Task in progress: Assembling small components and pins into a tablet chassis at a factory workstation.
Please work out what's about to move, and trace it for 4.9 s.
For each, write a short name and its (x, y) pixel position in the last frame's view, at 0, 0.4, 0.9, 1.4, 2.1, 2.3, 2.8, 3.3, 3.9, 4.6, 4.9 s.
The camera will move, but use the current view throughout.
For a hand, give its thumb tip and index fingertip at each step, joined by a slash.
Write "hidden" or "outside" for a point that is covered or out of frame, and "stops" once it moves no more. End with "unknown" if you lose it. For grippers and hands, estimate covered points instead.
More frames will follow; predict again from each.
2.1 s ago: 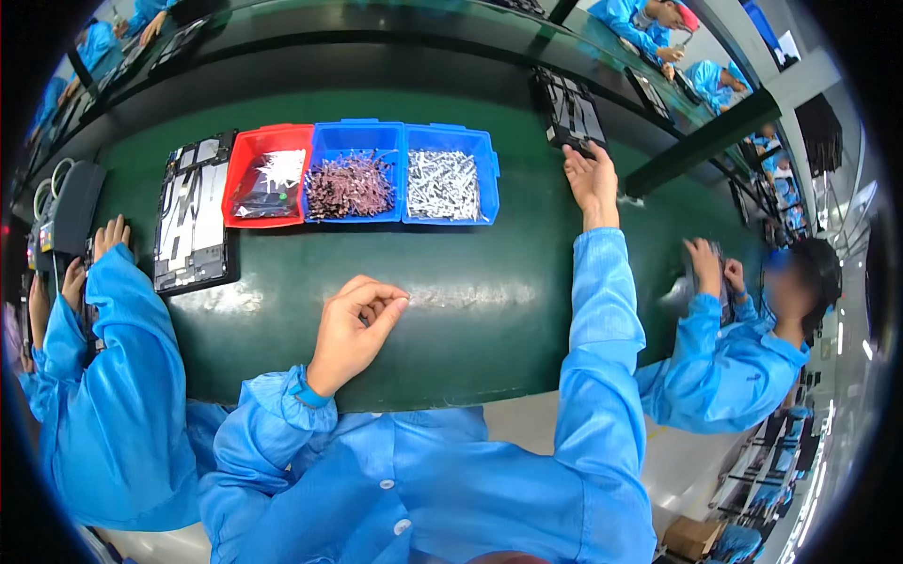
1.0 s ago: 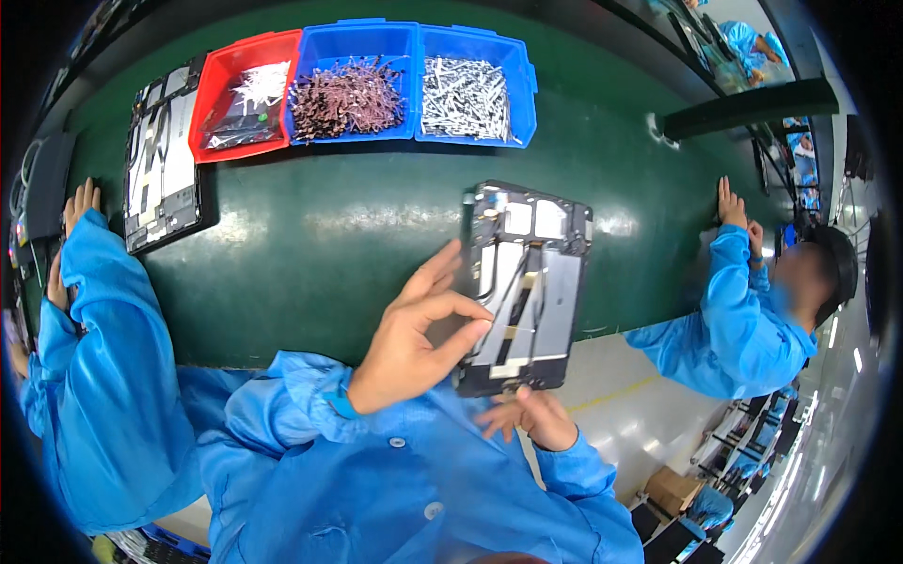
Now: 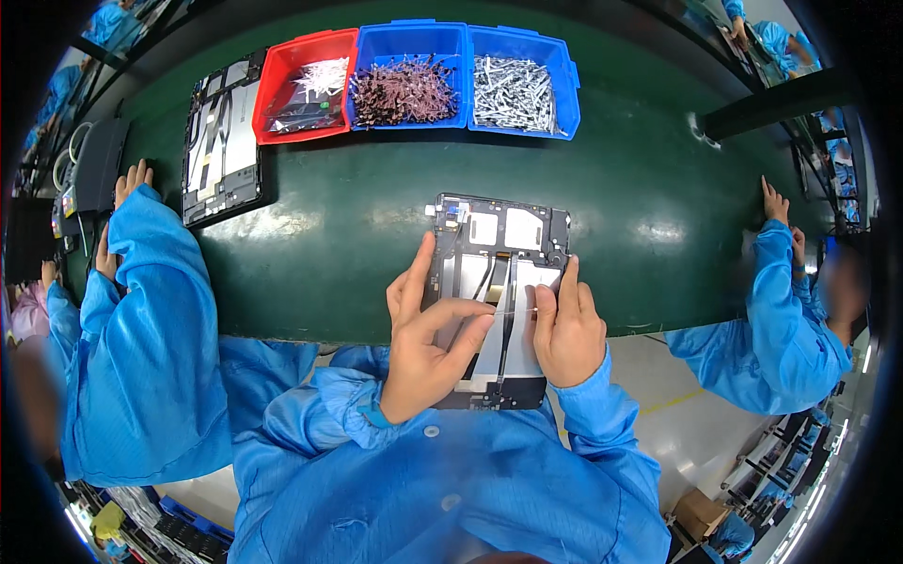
thin dark flex strip: (514, 310) (489, 284) (451, 278) (440, 251) (438, 255) (437, 255) (436, 255) (447, 257) hidden hidden hidden
left hand: (481, 322)/(483, 310) (462, 301)/(466, 286) (430, 284)/(436, 272) (424, 255)/(424, 245) (427, 255)/(421, 254) (425, 256)/(421, 256) (423, 257)/(418, 253) (435, 257)/(427, 248) (440, 244)/(426, 243) (440, 207)/(442, 208) (434, 209)/(443, 220)
right hand: (545, 309)/(574, 259) (571, 276)/(600, 233) (468, 290)/(467, 279) (464, 263)/(465, 255) (456, 265)/(462, 262) (457, 264)/(458, 255) (457, 266)/(463, 262) (470, 260)/(477, 256) (493, 99)/(501, 95) (471, 222)/(468, 198) (468, 235)/(467, 225)

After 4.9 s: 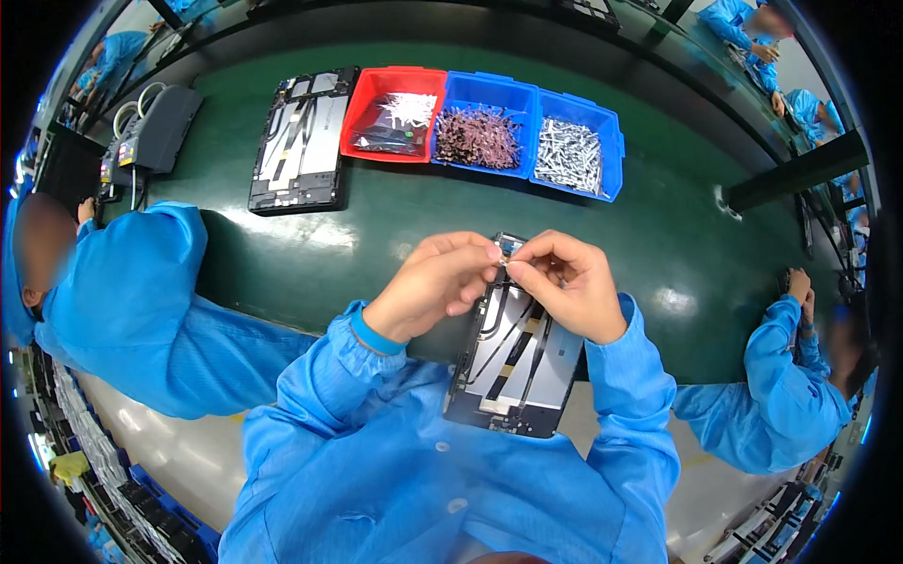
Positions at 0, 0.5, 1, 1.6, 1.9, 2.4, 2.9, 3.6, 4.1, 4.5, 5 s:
tablet chassis on black holder: (521, 343) (521, 343) (523, 342) (510, 231) (504, 227) (510, 230) (511, 233) (518, 233) (523, 243) (531, 247) (497, 259)
small white button strip: (504, 261) (574, 263) (578, 304) (611, 331) (561, 319) (564, 327) (562, 330) (568, 321) (579, 326) hidden hidden
left hand: (493, 244)/(497, 255) (399, 138)/(388, 131) (505, 333)/(498, 310) (506, 313)/(515, 258) (506, 305)/(503, 240) (504, 312)/(497, 234) (502, 311)/(493, 237) (515, 310)/(503, 235) (527, 318)/(506, 240) (530, 321)/(511, 237) (450, 272)/(464, 230)
right hand: (516, 271)/(516, 262) (574, 266)/(578, 259) (573, 315)/(581, 307) (622, 329)/(624, 315) (571, 314)/(572, 309) (574, 322)/(576, 318) (570, 326)/(573, 324) (574, 314)/(571, 314) (578, 303)/(574, 282) (579, 358)/(586, 278) (598, 307)/(570, 255)

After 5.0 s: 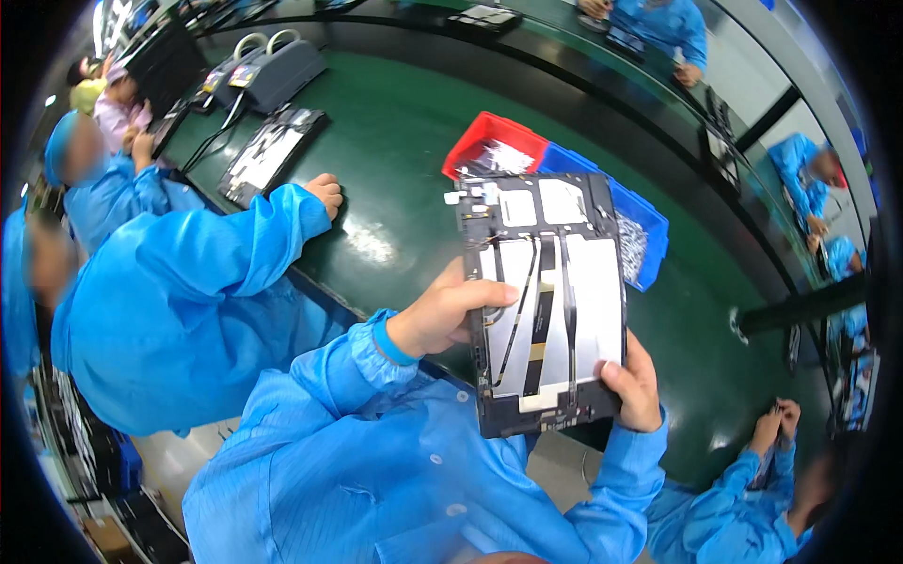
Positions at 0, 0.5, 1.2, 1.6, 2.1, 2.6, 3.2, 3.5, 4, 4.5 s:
tablet chassis on black holder: (543, 300) (508, 209) (380, 146) (390, 142) stops
thin dark flex strip: hidden hidden hidden hidden hidden (577, 264) (574, 300) (572, 300) (569, 299) (576, 304)
left hand: (511, 292)/(526, 268) (421, 255)/(438, 229) (327, 150)/(316, 138) (520, 201)/(524, 191) (547, 184)/(540, 174) (558, 252)/(569, 243) (557, 298)/(576, 290) (562, 305)/(577, 291) (561, 299)/(570, 293) (556, 297)/(569, 290)
right hand: (614, 359)/(600, 317) (585, 313)/(577, 279) (612, 311)/(602, 310) (581, 297)/(583, 299) (584, 295)/(584, 298) (584, 300)/(587, 292) (570, 308)/(578, 301) (578, 306)/(581, 299) (571, 310)/(577, 305) (586, 314)/(592, 310)

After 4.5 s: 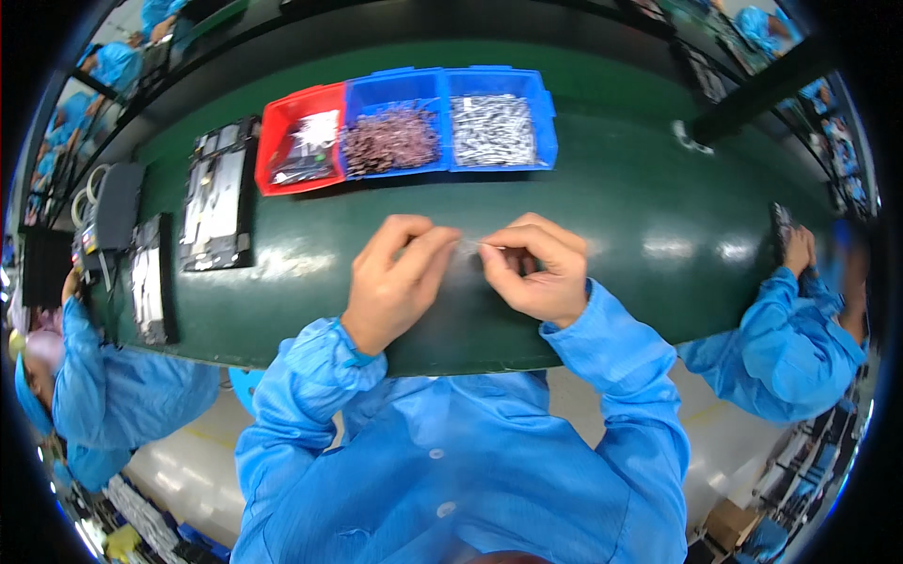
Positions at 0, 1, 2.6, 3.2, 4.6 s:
tablet chassis on black holder: (704, 78) (686, 71) (531, 316) (474, 328) (474, 328)
thin dark flex strip: (470, 240) (477, 255) (536, 320) (438, 303) (422, 286)
left hand: (444, 245)/(450, 232) (449, 254)/(454, 246) (513, 335)/(512, 327) (410, 314)/(411, 301) (412, 284)/(408, 284)
right hand: (489, 245)/(491, 238) (669, 81)/(680, 95) (584, 290)/(603, 260) (455, 331)/(448, 285) (442, 292)/(440, 287)

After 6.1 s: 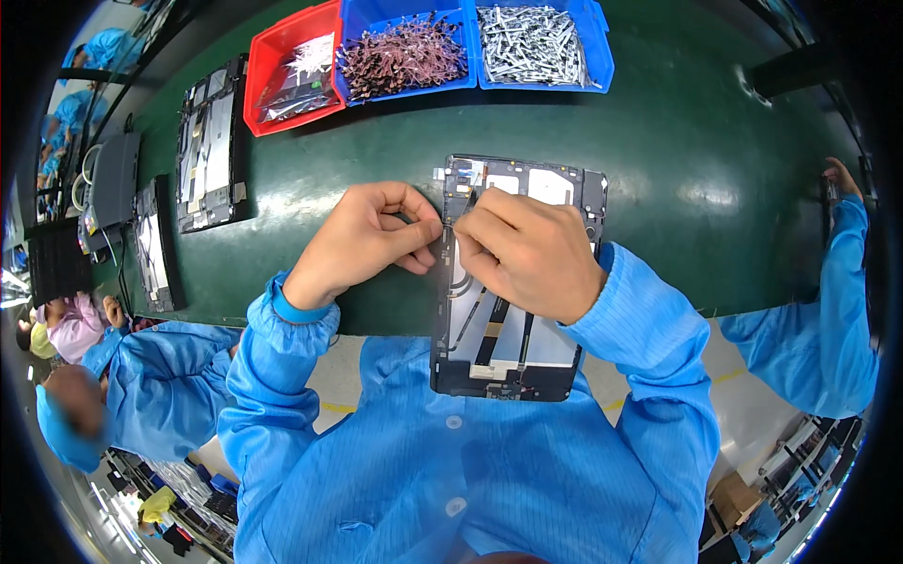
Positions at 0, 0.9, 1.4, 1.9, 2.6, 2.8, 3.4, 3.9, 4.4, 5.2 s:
thin dark flex strip: (449, 227) (450, 228) (466, 223) hidden hidden hidden hidden hidden hidden hidden
small white button strip: hidden hidden hidden hidden hidden hidden hidden (469, 169) (449, 168) (548, 169)
left hand: (434, 226)/(432, 224) (436, 228)/(434, 225) (454, 225)/(444, 218) (454, 216)/(438, 217) (448, 202)/(435, 207) (445, 201)/(434, 205) (444, 201)/(431, 205) (450, 168)/(451, 164) (432, 161)/(432, 174) (288, 91)/(281, 76)
right hand: (468, 244)/(483, 239) (479, 239)/(479, 235) (488, 227)/(499, 226) (516, 51)/(530, 46) (518, 37)/(520, 27) (525, 50)/(523, 42) (536, 46)/(540, 38) (478, 171)/(480, 175) (467, 179)/(466, 169) (551, 180)/(551, 176)

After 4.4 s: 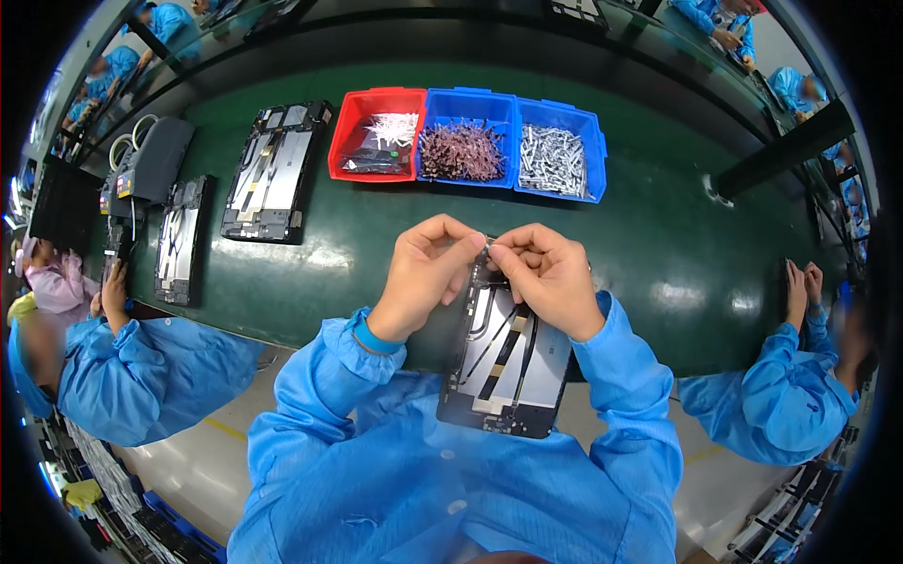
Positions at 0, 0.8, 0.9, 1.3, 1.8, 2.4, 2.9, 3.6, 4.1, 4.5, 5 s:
tablet chassis on black holder: (509, 343) (509, 343) (509, 343) (516, 342) (451, 222) (473, 240) (470, 242) (474, 243) (477, 244) (484, 249) (273, 187)
small white button strip: (488, 245) (555, 257) (562, 276) (564, 304) (620, 313) (503, 328) (501, 337) (504, 335) (517, 333) (529, 331) hidden
left hand: (480, 237)/(477, 247) (376, 153)/(372, 138) (399, 190)/(393, 169) (495, 338)/(489, 312) (466, 309)/(460, 274) (465, 302)/(448, 244) (469, 302)/(447, 244) (477, 305)/(452, 246) (486, 310)/(458, 245) (484, 309)/(456, 243) (220, 186)/(231, 180)
right hand: (498, 256)/(498, 249) (556, 264)/(556, 261) (567, 279)/(568, 275) (565, 312)/(569, 304) (623, 301)/(630, 299) (511, 322)/(517, 318) (508, 330)/(514, 331) (515, 328)/(514, 327) (523, 316)/(521, 311) (525, 365)/(531, 277) (627, 227)/(633, 218)

